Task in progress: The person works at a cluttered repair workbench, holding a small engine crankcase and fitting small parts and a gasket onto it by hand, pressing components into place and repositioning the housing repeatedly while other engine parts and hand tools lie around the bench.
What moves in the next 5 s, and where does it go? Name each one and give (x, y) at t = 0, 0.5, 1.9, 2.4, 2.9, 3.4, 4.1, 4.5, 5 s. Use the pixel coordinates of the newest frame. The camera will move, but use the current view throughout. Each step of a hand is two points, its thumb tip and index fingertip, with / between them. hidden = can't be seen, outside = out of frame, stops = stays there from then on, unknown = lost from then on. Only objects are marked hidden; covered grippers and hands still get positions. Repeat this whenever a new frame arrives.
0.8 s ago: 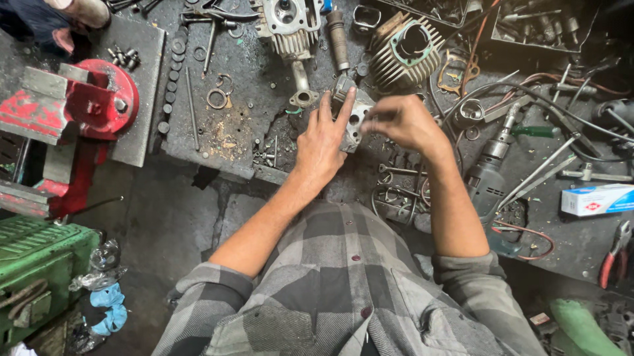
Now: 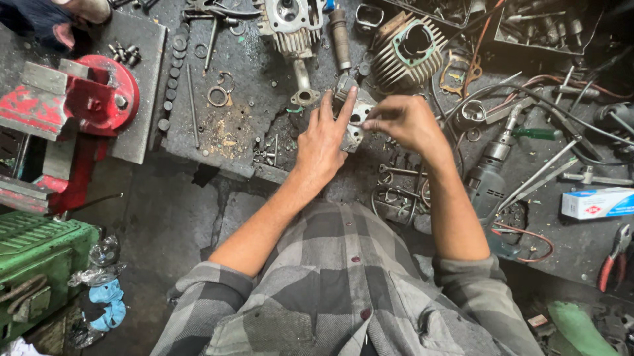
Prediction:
small silver finned engine housing: (351, 116) (352, 117) (351, 158) (356, 152) (366, 145) (367, 149) (366, 148) (361, 145) (343, 145)
small metal pin: (360, 126) (369, 126) (406, 138) (405, 142) (411, 136) (366, 171) (365, 168) (419, 165) (409, 175)
left hand: (339, 155)/(352, 88) (340, 154)/(352, 84) (312, 154)/(344, 141) (337, 170)/(341, 114) (327, 187)/(367, 170) (341, 150)/(346, 126) (343, 148)/(350, 117) (350, 137)/(345, 119) (335, 188)/(353, 185)
right hand: (366, 125)/(371, 116) (373, 128)/(378, 119) (410, 144)/(413, 141) (410, 151)/(413, 147) (415, 142)/(417, 139) (372, 180)/(375, 171) (363, 172)/(369, 169) (417, 174)/(422, 172) (405, 184)/(410, 181)

